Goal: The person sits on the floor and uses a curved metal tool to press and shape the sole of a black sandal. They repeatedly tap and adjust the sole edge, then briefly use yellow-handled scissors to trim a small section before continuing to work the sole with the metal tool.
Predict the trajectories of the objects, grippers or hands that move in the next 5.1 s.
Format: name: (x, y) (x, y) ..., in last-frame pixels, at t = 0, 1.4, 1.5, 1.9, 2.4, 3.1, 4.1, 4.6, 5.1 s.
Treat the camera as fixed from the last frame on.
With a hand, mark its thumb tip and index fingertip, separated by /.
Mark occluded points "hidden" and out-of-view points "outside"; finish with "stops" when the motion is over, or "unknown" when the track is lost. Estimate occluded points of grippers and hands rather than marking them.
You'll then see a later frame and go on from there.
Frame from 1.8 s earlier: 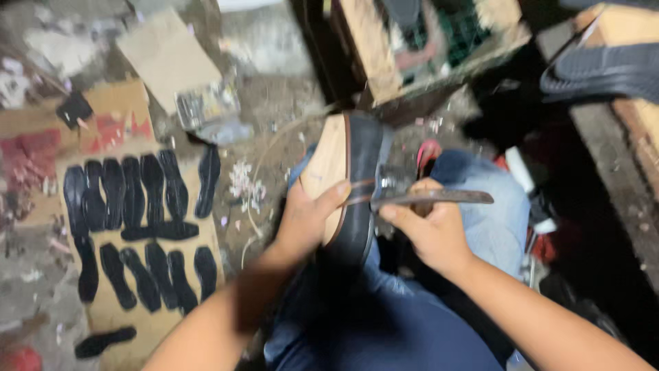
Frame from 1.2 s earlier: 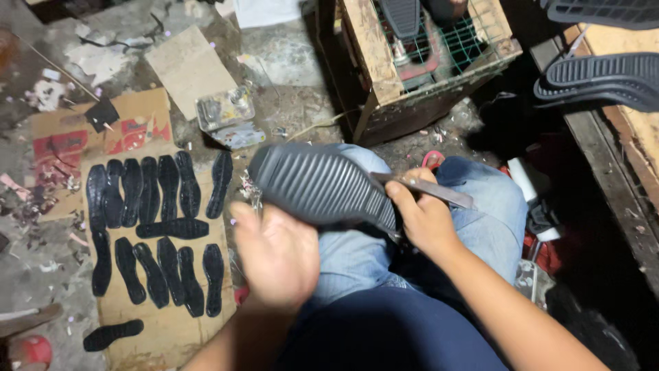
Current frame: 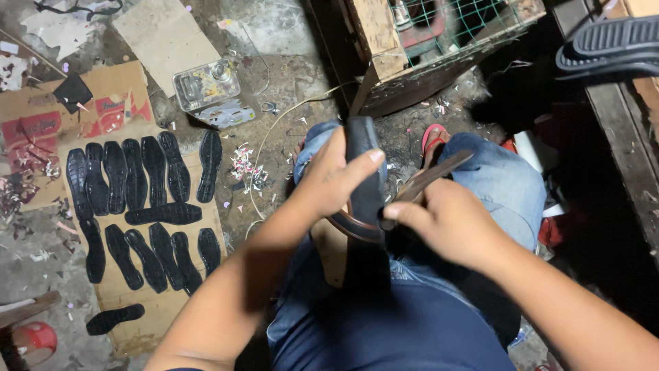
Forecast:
cobbler's hammer with curved metal head: (424, 183) (440, 166) (449, 162) (443, 143) (451, 126) (440, 221) (441, 238) (455, 212) (443, 102)
left hand: (373, 155)/(366, 137) (370, 129)/(369, 126) (366, 122)/(370, 121) (362, 114)/(369, 129) (368, 111)/(379, 121) (357, 120)/(370, 131) (367, 126)/(375, 139) (371, 127)/(375, 126) (363, 114)/(367, 123)
right hand: (388, 214)/(400, 213) (399, 175)/(422, 179) (405, 171)/(428, 173) (403, 151)/(427, 156) (403, 137)/(430, 144) (400, 225)/(423, 230) (396, 239)/(424, 243) (418, 218)/(430, 217) (406, 121)/(418, 131)

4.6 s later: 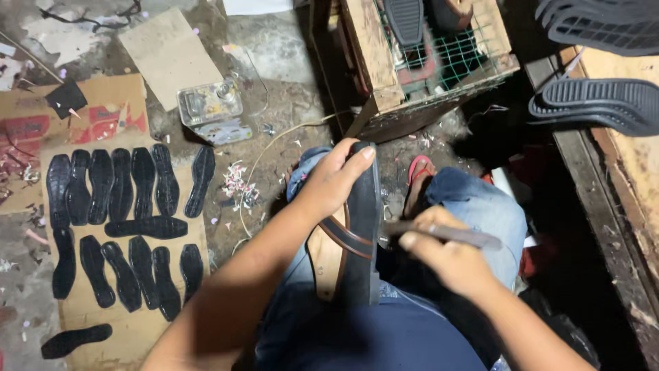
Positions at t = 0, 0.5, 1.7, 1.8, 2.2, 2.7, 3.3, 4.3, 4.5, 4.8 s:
black sandal on wooden last: (353, 227) (356, 220) (404, 231) (400, 236) (390, 249) (349, 270) (348, 184) (323, 156) (333, 165) (347, 174)
cobbler's hammer with curved metal head: (441, 233) (432, 136) (504, 237) (498, 240) (493, 263) outside (440, 252) (412, 252) (434, 221) (443, 245)
left hand: (370, 152)/(372, 152) (364, 141)/(365, 148) (419, 262)/(411, 188) (414, 265)/(407, 195) (402, 289)/(401, 205) (338, 248)/(370, 265) (350, 191)/(370, 198) (333, 149)/(350, 167) (323, 139)/(349, 159) (330, 156)/(361, 171)
right hand: (407, 237)/(419, 236) (400, 149)/(410, 159) (471, 245)/(467, 240) (463, 252)/(458, 246) (433, 270)/(453, 261) outside/(412, 359) (406, 257)/(421, 259) (373, 230)/(399, 236) (386, 218)/(410, 223) (406, 245)/(408, 241)

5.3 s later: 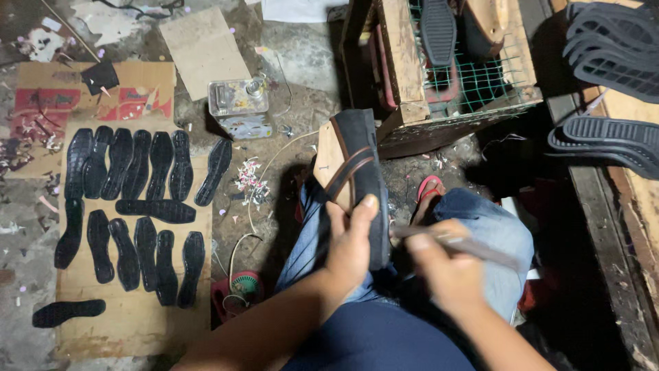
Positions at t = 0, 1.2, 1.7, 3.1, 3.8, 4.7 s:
black sandal on wooden last: (358, 183) (420, 224) (425, 284) (450, 215) stops
cobbler's hammer with curved metal head: (453, 242) (500, 275) (562, 329) (541, 332) (470, 243) (456, 244)
left hand: (367, 201)/(345, 194) (381, 185)/(381, 157) (422, 231)/(414, 211) (420, 208)/(410, 176) (415, 198)/(402, 181) (412, 197)/(400, 181)
right hand: (414, 242)/(421, 244) (456, 309)/(472, 255) (530, 325)/(525, 323) (493, 325)/(496, 309) (464, 301)/(483, 300) (462, 308)/(477, 301)

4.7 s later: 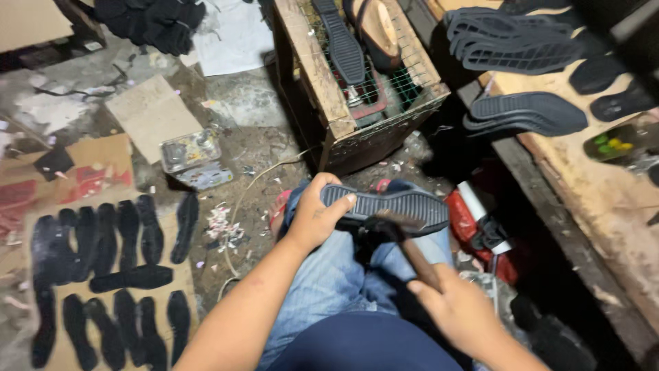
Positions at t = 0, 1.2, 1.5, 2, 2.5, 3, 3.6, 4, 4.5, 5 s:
cobbler's hammer with curved metal head: (399, 232) (617, 269) (450, 257) (490, 248) (616, 254) (459, 210) (524, 309) (489, 277) (601, 176) (513, 250)
left hand: (350, 200)/(338, 188) (384, 241)/(417, 188) (384, 222)/(420, 190) (384, 228)/(427, 196) (384, 224)/(425, 196) (359, 195)/(342, 166) (358, 197)/(342, 194) (355, 195)/(339, 188) (357, 236)/(348, 193) (355, 228)/(351, 187)
right hand: (416, 287)/(431, 278) (553, 317)/(534, 300) (449, 299)/(464, 291) (486, 294)/(497, 295) (519, 276)/(514, 275) (463, 276)/(463, 271) (440, 290)/(444, 272) (422, 280)/(431, 273) (448, 281)/(448, 266) (460, 285)/(462, 260)

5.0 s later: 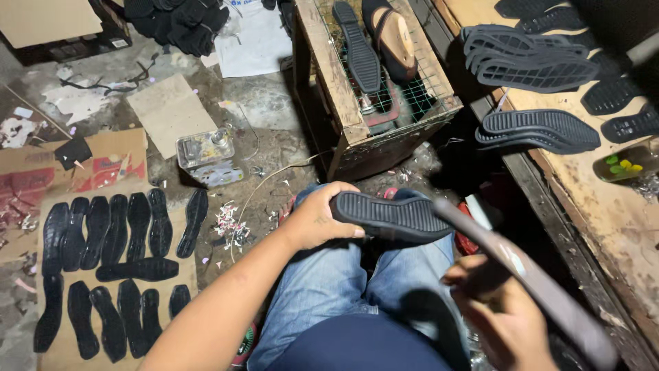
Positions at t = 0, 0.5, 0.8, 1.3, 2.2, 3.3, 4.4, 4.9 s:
black sandal on wooden last: (391, 216) (358, 263) (354, 261) (352, 262) (350, 254) (348, 249) (357, 247) (364, 250)
cobbler's hammer with curved metal head: (510, 263) (437, 252) (429, 242) (381, 223) (376, 198) (404, 244) (489, 291) (449, 302)
left hand: (359, 232)/(357, 193) (359, 220)/(356, 210) (354, 219)/(352, 210) (358, 223)/(350, 203) (357, 211)/(345, 197) (362, 204)/(347, 195) (349, 193)/(348, 200) (356, 198)/(351, 203)
right hand: (456, 294)/(460, 270) (414, 265)/(417, 261) (406, 255)/(410, 256) (369, 249)/(392, 235) (359, 226)/(387, 217) (372, 238)/(382, 222) (468, 308)/(470, 283) (419, 293)/(423, 266)

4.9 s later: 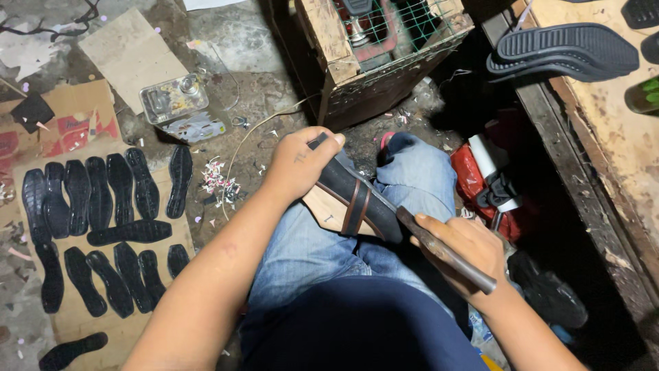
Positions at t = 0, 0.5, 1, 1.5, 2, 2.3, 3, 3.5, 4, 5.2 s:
black sandal on wooden last: (352, 199) (352, 198) (351, 192) (350, 192) (374, 204) (373, 204) (373, 206) (364, 203) stops
cobbler's hammer with curved metal head: (445, 250) (443, 244) (411, 214) (422, 232) (433, 200) (460, 228) (467, 250) (436, 241) (435, 238) (438, 170)
left hand: (341, 142)/(336, 147) (341, 139)/(336, 147) (343, 139)/(340, 146) (344, 139)/(341, 147) (373, 150)/(354, 137) (372, 146)/(354, 139) (363, 144)/(352, 147) (355, 142)/(346, 148) stops
right hand: (412, 243)/(416, 214) (414, 235)/(413, 207) (396, 213)/(394, 185) (411, 223)/(402, 195) (403, 212)/(418, 203) (426, 242)/(438, 227) (437, 255)/(450, 246) (411, 237)/(430, 237) (410, 235)/(428, 233) (406, 177)/(421, 176)

